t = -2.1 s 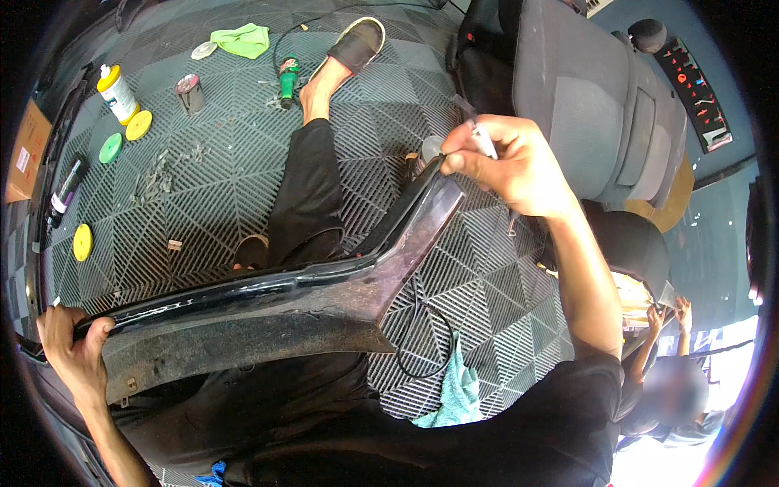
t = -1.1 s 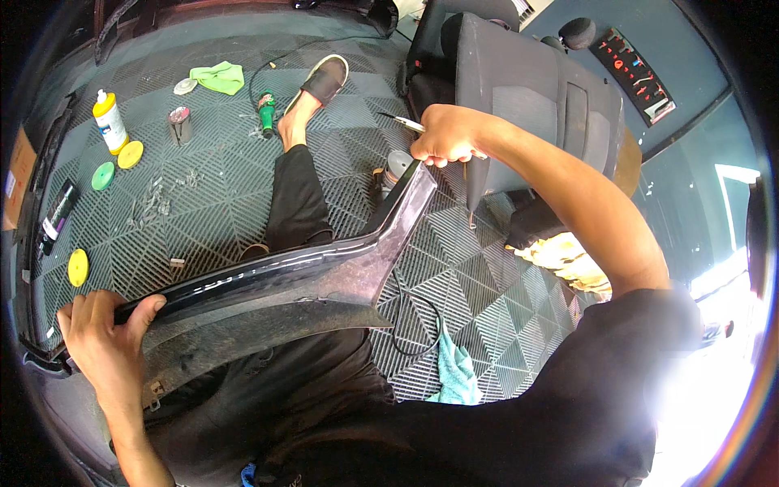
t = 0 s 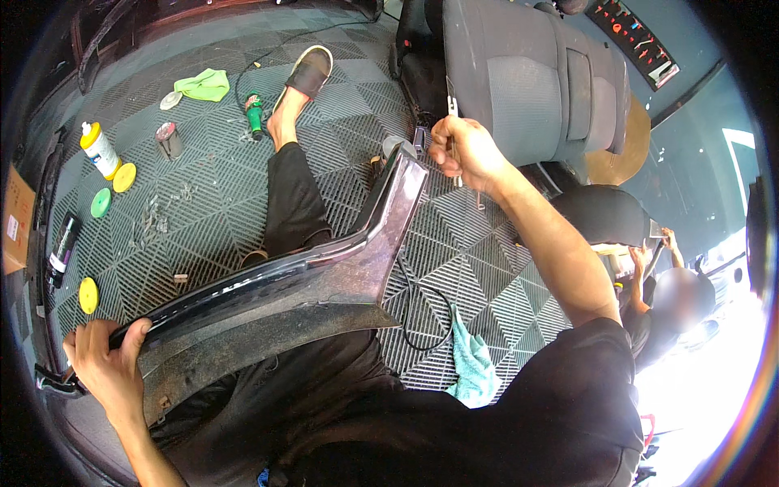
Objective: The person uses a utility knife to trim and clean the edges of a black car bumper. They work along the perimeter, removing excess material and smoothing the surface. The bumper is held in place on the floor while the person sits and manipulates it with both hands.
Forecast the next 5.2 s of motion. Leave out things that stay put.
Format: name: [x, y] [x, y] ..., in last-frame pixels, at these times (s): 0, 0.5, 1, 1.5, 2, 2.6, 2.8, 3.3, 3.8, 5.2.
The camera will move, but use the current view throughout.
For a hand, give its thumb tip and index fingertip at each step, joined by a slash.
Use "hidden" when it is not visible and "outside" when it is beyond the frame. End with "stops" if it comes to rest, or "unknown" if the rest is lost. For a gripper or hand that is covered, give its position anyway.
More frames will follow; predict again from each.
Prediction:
black car bumper piece: [231, 319] [249, 308] [247, 308] [246, 306] [243, 321] [274, 300] [275, 300] [278, 299] [276, 309] [228, 353]
silver utility knife: [453, 112] [420, 108] [402, 105] [411, 108] [474, 120] [405, 176] [417, 168] [429, 149] [436, 191] [416, 205]
left hand: [137, 323]/[109, 336] [131, 325]/[104, 338] [128, 330]/[104, 343] [128, 328]/[103, 339] [128, 330]/[100, 343] [122, 330]/[94, 348] [121, 330]/[94, 349] [119, 334]/[94, 351] [115, 348]/[90, 367] [114, 352]/[89, 369]
right hand: [435, 126]/[439, 143] [401, 141]/[411, 153] [407, 143]/[421, 150] [407, 145]/[422, 152] [442, 134]/[444, 145] [393, 165]/[396, 156] [399, 164]/[398, 153] [404, 159]/[392, 157] [415, 186]/[412, 165] [419, 223]/[427, 197]

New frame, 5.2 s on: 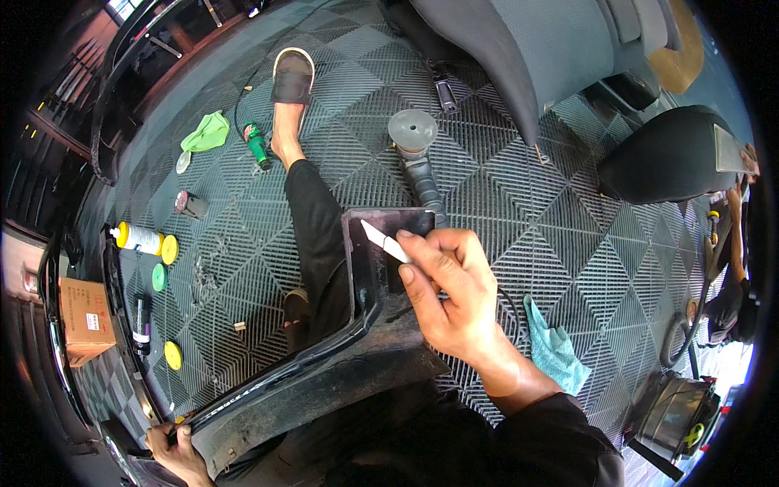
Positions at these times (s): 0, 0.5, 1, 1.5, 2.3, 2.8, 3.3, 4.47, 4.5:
silver utility knife: [397, 250] [405, 178] [380, 161] [381, 159] [377, 154] [380, 158] [381, 162] [460, 172] [461, 177]
right hand: [411, 269]/[408, 235] [415, 189]/[410, 178] [374, 196]/[379, 181] [377, 196]/[379, 180] [365, 195]/[372, 179] [367, 203]/[372, 186] [373, 206]/[378, 187] [420, 216]/[426, 202] [419, 211]/[424, 202]

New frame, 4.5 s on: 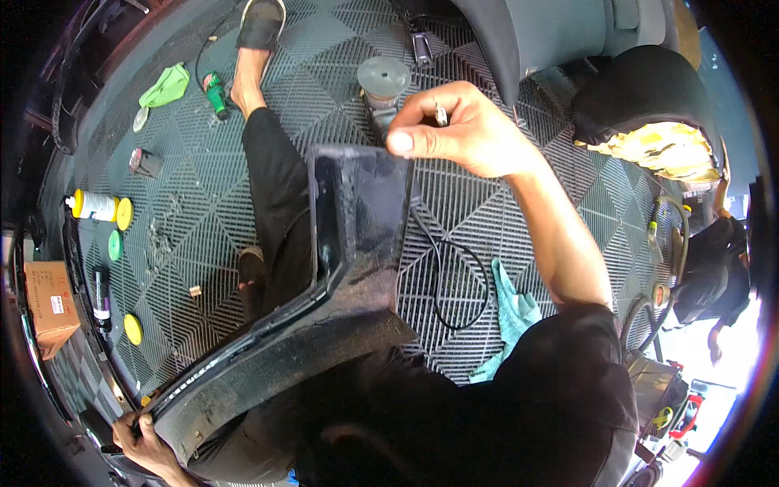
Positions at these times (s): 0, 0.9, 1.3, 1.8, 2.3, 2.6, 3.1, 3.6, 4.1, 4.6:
black car bumper piece: [250, 363] [245, 333] [215, 357] [171, 424] [163, 445] [160, 447] [142, 450] [123, 455] [152, 454] [160, 441]
silver utility knife: [441, 116] hidden hidden hidden [128, 413] [141, 426] [131, 475] outside outside [183, 460]
left hand: [144, 412]/[134, 419] [133, 376]/[128, 386] [157, 372]/[143, 383] [169, 376]/[157, 383] [185, 439]/[171, 439] [209, 468]/[217, 461] [173, 480]/[154, 442] [137, 457]/[125, 440] [151, 448]/[141, 432] [152, 430]/[142, 414]
right hand: [390, 149]/[394, 143] [398, 255]/[397, 248] [431, 273]/[431, 260] [135, 385]/[126, 373] [147, 442]/[144, 416] [149, 437]/[138, 427] [127, 467]/[112, 462] unknown

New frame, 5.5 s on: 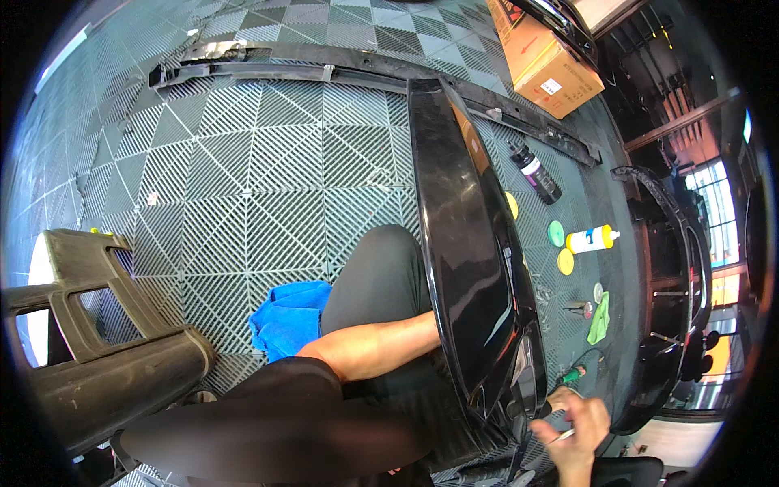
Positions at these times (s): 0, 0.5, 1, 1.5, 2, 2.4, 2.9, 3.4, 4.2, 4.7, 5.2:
black car bumper piece: [487, 310] [508, 291] [533, 266] [550, 250] [567, 235] [577, 243] [581, 235] [586, 246] [590, 255] stops
silver utility knife: [565, 435] [597, 308] [507, 124] [457, 32] [413, 10] [418, 17] [420, 13] [423, 7] [437, 12] stops
left hand: [514, 284]/[528, 285] [523, 289]/[538, 289] [532, 295]/[549, 291] [556, 316]/[565, 317] [566, 322]/[578, 327] [573, 330]/[579, 344] [572, 327]/[586, 336] [576, 339]/[586, 349] [579, 348]/[585, 361] stops
right hand: [525, 425]/[567, 395] [588, 330]/[596, 285] [537, 128]/[506, 104] [473, 28]/[465, 26] outside/[421, 3] [438, 6]/[426, 9] [441, 1]/[432, 5] outside/[437, 1] [454, 3]/[447, 4] [453, 1]/[448, 5] [457, 7]/[452, 8]

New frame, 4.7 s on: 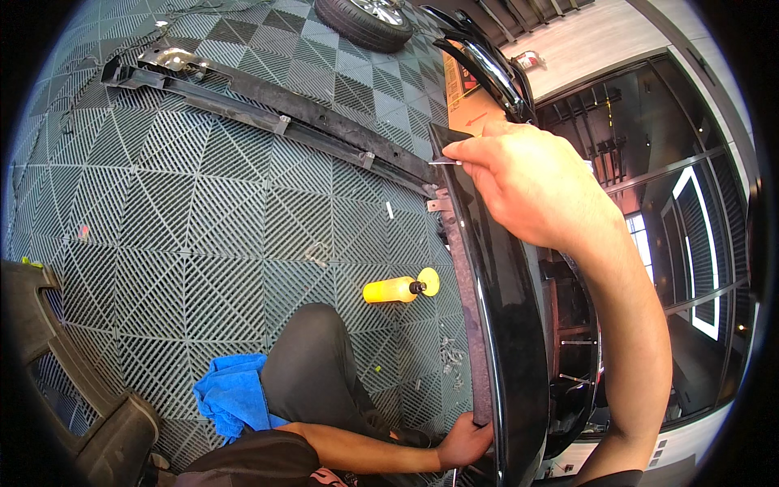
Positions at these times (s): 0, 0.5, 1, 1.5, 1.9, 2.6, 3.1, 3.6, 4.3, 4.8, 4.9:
black car bumper piece: [511, 347] [512, 348] [512, 350] [514, 353] [515, 354] [517, 355] [518, 358] [522, 357] [529, 357] stops
silver utility knife: [453, 162] [457, 172] [464, 188] [470, 205] [475, 213] [481, 228] [487, 245] [492, 252] [510, 266] [512, 287] [513, 290]
right hand: [475, 163]/[463, 152] [479, 177]/[470, 165] [489, 197]/[477, 177] [505, 215]/[482, 193] [510, 224]/[485, 202] [523, 242]/[493, 214] [534, 261]/[501, 232] [542, 270]/[510, 239] [560, 285]/[528, 255] [562, 305]/[529, 275] [563, 309]/[528, 279]

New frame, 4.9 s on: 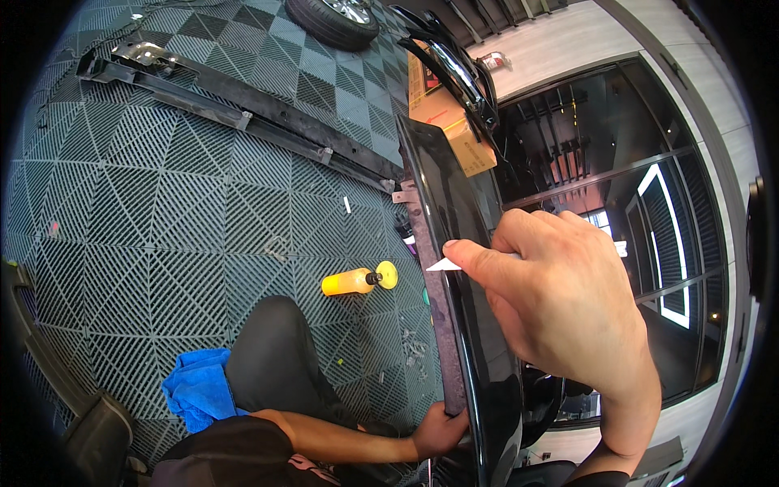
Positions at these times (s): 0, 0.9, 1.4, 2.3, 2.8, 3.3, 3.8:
black car bumper piece: [487, 345] [482, 343] [482, 343] [477, 329] [479, 332] stops
silver utility knife: [453, 265] [463, 305] [468, 325] [528, 362] [529, 382] [535, 393] [539, 401]
right hand: [506, 284]/[466, 254] [516, 325]/[473, 292] [516, 344]/[475, 314] [510, 378]/[479, 355] [522, 396]/[483, 372] [524, 402]/[488, 378] [524, 410]/[489, 387]

